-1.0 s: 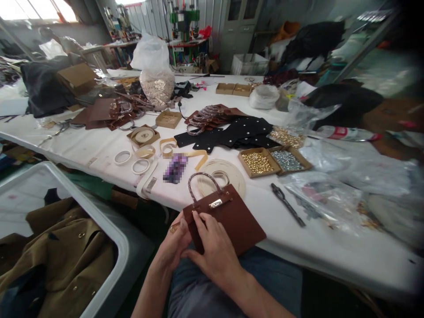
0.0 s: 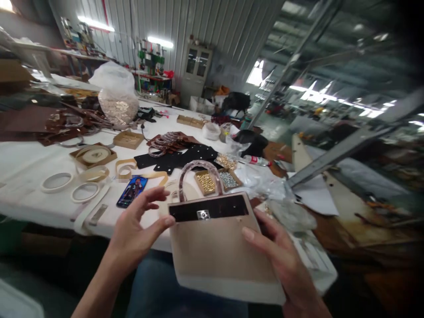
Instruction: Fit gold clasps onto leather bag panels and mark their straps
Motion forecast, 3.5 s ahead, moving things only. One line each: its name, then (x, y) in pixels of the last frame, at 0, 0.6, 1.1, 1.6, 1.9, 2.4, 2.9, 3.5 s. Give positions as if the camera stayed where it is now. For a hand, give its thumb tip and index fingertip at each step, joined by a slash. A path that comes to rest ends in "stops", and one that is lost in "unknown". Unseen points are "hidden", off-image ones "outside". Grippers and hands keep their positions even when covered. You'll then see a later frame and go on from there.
brown leather bag panel with handle and beige backing: (219, 243) (194, 249) (185, 217) (186, 215) (184, 215) (186, 215) (182, 217) (188, 213)
left hand: (173, 219)/(165, 189) (172, 224)/(169, 219) (169, 199)/(162, 198) stops
right hand: (246, 232)/(235, 210) (216, 214)/(206, 215) (199, 194)/(200, 195) (201, 194)/(203, 192) (195, 201)/(192, 192) (196, 209)/(198, 197) (265, 225)/(260, 223) (248, 218)/(244, 217)

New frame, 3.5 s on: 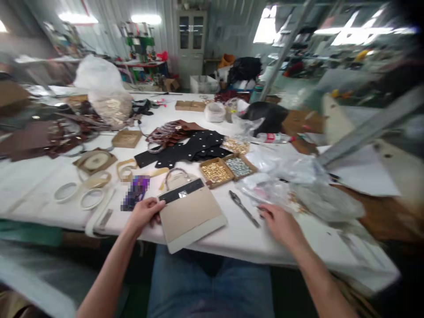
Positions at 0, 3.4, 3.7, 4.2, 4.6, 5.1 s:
brown leather bag panel with handle and beige backing: (190, 214) (180, 220) (184, 215) (184, 209) (178, 189) (186, 217)
left hand: (165, 202)/(158, 211) (156, 201)/(155, 204) (162, 202)/(159, 204) (162, 202)/(159, 202) (165, 198)/(158, 200) (163, 202)/(160, 204)
right hand: (263, 212)/(259, 210) (153, 206)/(151, 201) (163, 204)/(159, 203) (164, 203)/(160, 202) unknown

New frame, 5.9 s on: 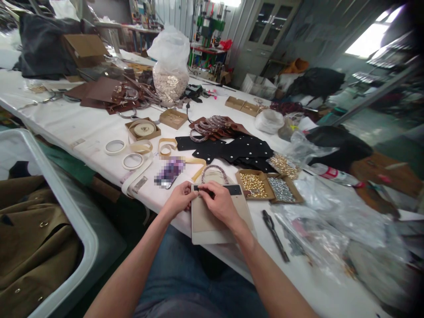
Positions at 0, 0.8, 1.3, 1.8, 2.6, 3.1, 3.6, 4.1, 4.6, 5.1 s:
brown leather bag panel with handle and beige backing: (219, 216) (219, 215) (219, 215) (222, 216) (221, 216) (221, 216) (220, 216) (219, 216) (220, 215) (227, 213)
small metal clasp backing plate: (196, 188) (196, 188) (197, 188) (198, 188) (199, 188) (201, 191) (202, 193) (204, 192) hidden hidden
left hand: (200, 192)/(195, 192) (201, 192)/(196, 191) (201, 192)/(196, 191) (201, 193)/(197, 193) (202, 192)/(197, 193) (204, 193)/(198, 192) (208, 196)/(198, 195) (205, 205)/(197, 197) (209, 189)/(201, 179) (224, 200)/(224, 193)
right hand: (203, 191)/(198, 190) (200, 197)/(199, 193) (201, 196)/(199, 194) (201, 196)/(200, 195) (203, 197)/(198, 197) (205, 198)/(200, 197) (280, 226)/(274, 221) (308, 256)/(306, 251) (308, 257)/(301, 250) (295, 249)/(293, 247)

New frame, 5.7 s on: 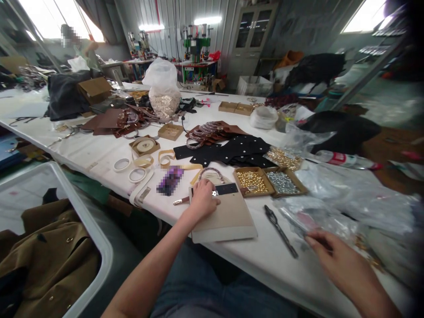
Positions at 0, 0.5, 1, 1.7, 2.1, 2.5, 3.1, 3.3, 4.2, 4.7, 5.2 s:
left hand: (218, 200)/(215, 191) (216, 201)/(220, 191) (225, 187)/(221, 184) (228, 188)/(221, 186) stops
right hand: (305, 236)/(305, 234) (242, 199)/(235, 188) (232, 193)/(230, 188) (233, 193)/(229, 189) (233, 193)/(229, 189) (233, 193)/(229, 189) (233, 192)/(229, 189) (233, 192)/(229, 189) (237, 189)/(234, 185) (233, 190)/(229, 187) (234, 191)/(231, 191)

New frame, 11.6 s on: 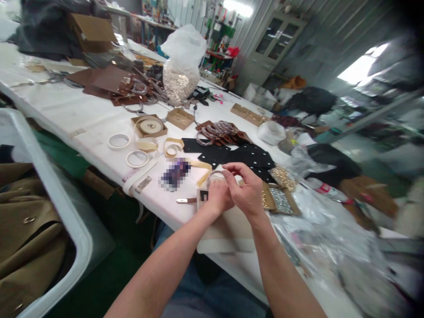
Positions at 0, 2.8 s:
right hand: (226, 171)/(225, 168) (265, 178)/(257, 196)

